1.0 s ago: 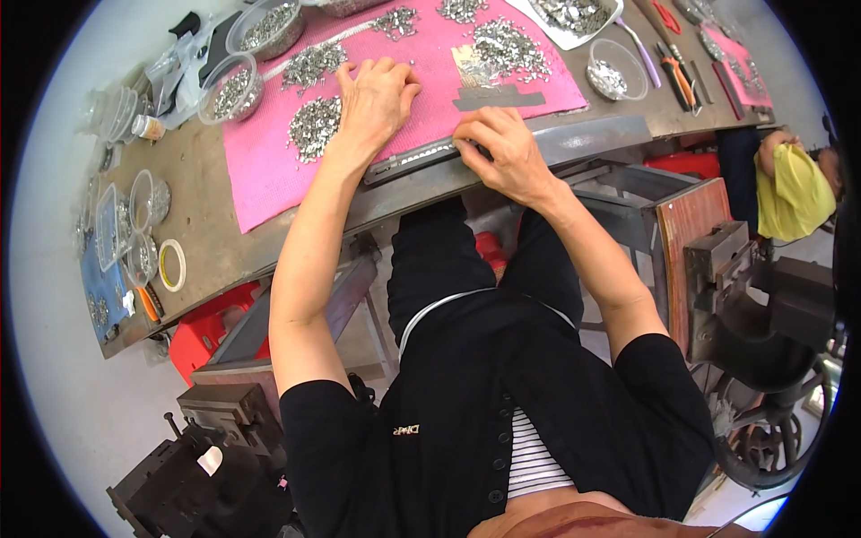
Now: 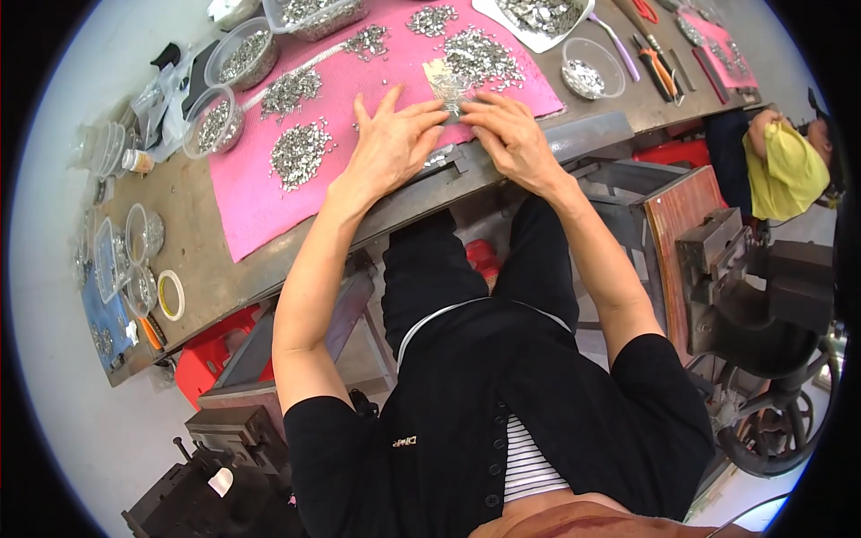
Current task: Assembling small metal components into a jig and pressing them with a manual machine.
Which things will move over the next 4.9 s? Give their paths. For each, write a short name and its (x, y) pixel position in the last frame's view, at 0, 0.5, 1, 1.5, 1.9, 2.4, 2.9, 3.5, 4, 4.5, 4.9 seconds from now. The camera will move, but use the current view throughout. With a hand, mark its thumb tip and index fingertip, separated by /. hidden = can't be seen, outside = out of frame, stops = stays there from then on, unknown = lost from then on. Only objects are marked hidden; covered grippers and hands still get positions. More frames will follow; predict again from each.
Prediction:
long dark metal jig with a row of silver links: (417, 167) (417, 167) (417, 167) (417, 167) (417, 167) (426, 177) (403, 186) (401, 180) (402, 181) (392, 186) (389, 190)
left hand: (435, 134)/(441, 114) (448, 116)/(441, 108) (440, 115)/(438, 106) (399, 142)/(396, 136) (414, 162)/(412, 155) (420, 165)/(418, 161) (421, 173)/(414, 159) (416, 176)/(409, 160) (408, 174)/(406, 160) (419, 176)/(407, 154) (420, 179)/(406, 158)
right hand: (478, 128)/(465, 116) (491, 117)/(482, 107) (491, 109)/(482, 101) (457, 110)/(456, 103) (456, 114)/(461, 110) (452, 132)/(456, 128) (436, 152)/(442, 146) (436, 157)/(438, 151) (455, 114)/(453, 108) (434, 152)/(435, 145) (435, 154)/(437, 149)

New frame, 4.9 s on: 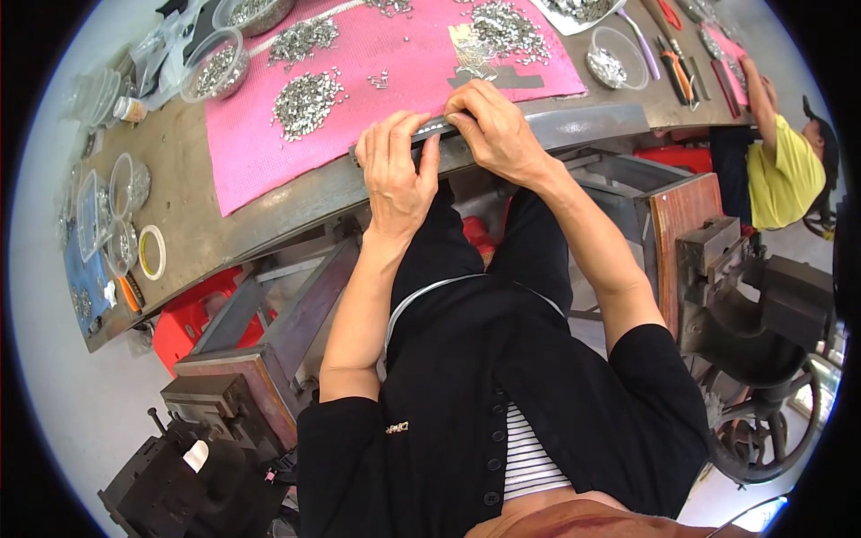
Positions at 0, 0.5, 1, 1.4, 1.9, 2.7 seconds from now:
long dark metal jig with a row of silver links: (421, 133) (426, 129) (407, 136) (507, 141) (709, 254) (713, 257)
left hand: (433, 139)/(423, 115) (431, 136)/(421, 113) (364, 163)/(346, 134) (449, 131)/(453, 103) (717, 213)/(724, 207) (702, 283)/(719, 242)
right hand: (452, 116)/(455, 110) (452, 131)/(448, 115) (467, 148)/(457, 104) (561, 188)/(582, 146) (698, 293)/(712, 299) (712, 435)/(712, 445)

